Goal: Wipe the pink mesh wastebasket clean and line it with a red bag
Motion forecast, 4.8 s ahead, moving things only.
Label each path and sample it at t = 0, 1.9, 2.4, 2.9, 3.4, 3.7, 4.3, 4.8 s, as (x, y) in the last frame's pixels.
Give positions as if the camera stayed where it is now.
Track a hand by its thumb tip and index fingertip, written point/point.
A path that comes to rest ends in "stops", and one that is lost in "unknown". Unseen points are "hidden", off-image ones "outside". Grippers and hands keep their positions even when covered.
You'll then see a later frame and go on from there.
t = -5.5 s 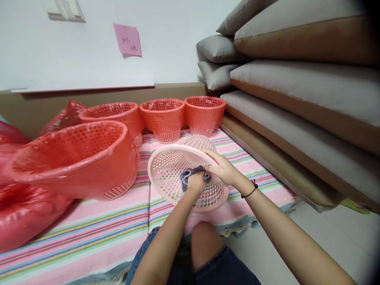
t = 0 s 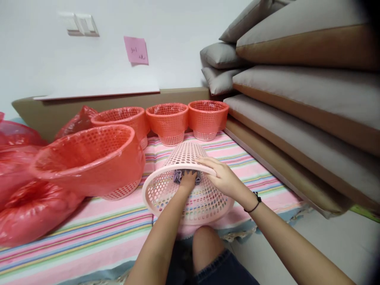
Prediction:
pink mesh wastebasket: (188, 184) (192, 194) (190, 184) (191, 184) (193, 190) (192, 197) (185, 192) (183, 189)
gray-purple cleaning cloth: hidden hidden (187, 173) (187, 176) (187, 202) (185, 222) (185, 182) (180, 179)
right hand: (208, 172)/(194, 161) (210, 173)/(197, 156) (213, 172)/(195, 161) (213, 172)/(197, 162) (214, 176)/(199, 165) (212, 180)/(198, 168) (216, 193)/(214, 178) (217, 189)/(214, 176)

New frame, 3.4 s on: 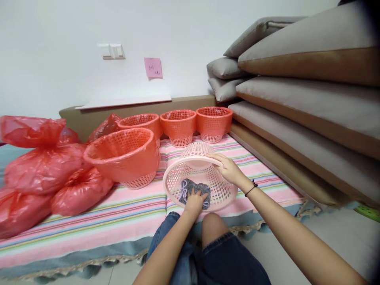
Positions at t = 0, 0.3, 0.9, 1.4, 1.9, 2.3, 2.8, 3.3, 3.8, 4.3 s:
pink mesh wastebasket: (199, 176) (199, 180) (193, 178) (192, 176) (189, 176) (192, 181) (188, 185) (192, 184) (195, 183) hidden
gray-purple cleaning cloth: (195, 192) (193, 206) (193, 171) (189, 174) (189, 175) (192, 204) (186, 189) (194, 179) (193, 200) (165, 212)
left hand: (200, 199)/(208, 194) (197, 216)/(208, 209) (193, 182)/(200, 165) (194, 172)/(199, 167) (192, 177)/(195, 171) (194, 215)/(199, 202) (185, 200)/(188, 182) (199, 182)/(204, 174) (196, 213)/(207, 200) (163, 228)/(170, 202)
right hand: (217, 166)/(205, 157) (214, 168)/(204, 159) (218, 179)/(217, 168) (219, 177)/(217, 167) (215, 175)/(212, 164) (209, 172)/(198, 162) (198, 165)/(189, 156) (217, 185)/(213, 172) (219, 180)/(214, 169) unknown

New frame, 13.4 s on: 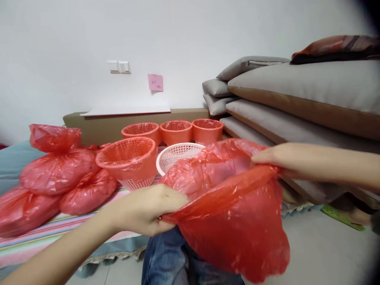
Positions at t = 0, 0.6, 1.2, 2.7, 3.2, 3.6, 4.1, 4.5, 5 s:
pink mesh wastebasket: (177, 157) (177, 157) (177, 157) (193, 185) (189, 182) (188, 183) (191, 190) (196, 194) (197, 195)
red plastic bag: (229, 206) (184, 120) (185, 157) (197, 190) (193, 186) (191, 186) (192, 194) (194, 199) (193, 195)
left hand: (178, 217)/(187, 227) (149, 140)/(150, 143) (161, 181)/(169, 172) (190, 231)/(195, 224) (184, 224)/(191, 220) (181, 225)/(189, 221) (162, 205)/(165, 194) (169, 195)/(164, 187) (167, 179)/(161, 189)
right hand: (256, 157)/(257, 164) (220, 133)/(213, 132) (219, 165)/(211, 168) unknown

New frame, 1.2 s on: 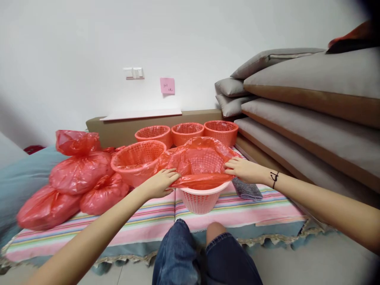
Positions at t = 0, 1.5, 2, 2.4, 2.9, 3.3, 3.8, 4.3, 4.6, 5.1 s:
pink mesh wastebasket: (200, 188) (210, 199) (205, 196) (203, 196) (206, 205) (211, 211) (213, 215) stops
red plastic bag: (197, 163) (211, 200) (206, 196) (205, 196) (205, 205) (207, 212) (206, 208) (209, 207) (211, 210) (209, 205)
left hand: (172, 188)/(181, 178) (204, 248)/(208, 240) (196, 240)/(205, 235) (194, 241)/(202, 237) (173, 219)/(176, 206) (181, 205)/(176, 195) (178, 189)/(173, 199) (162, 178)/(165, 179) (159, 184)/(161, 181) (155, 177)/(159, 180)

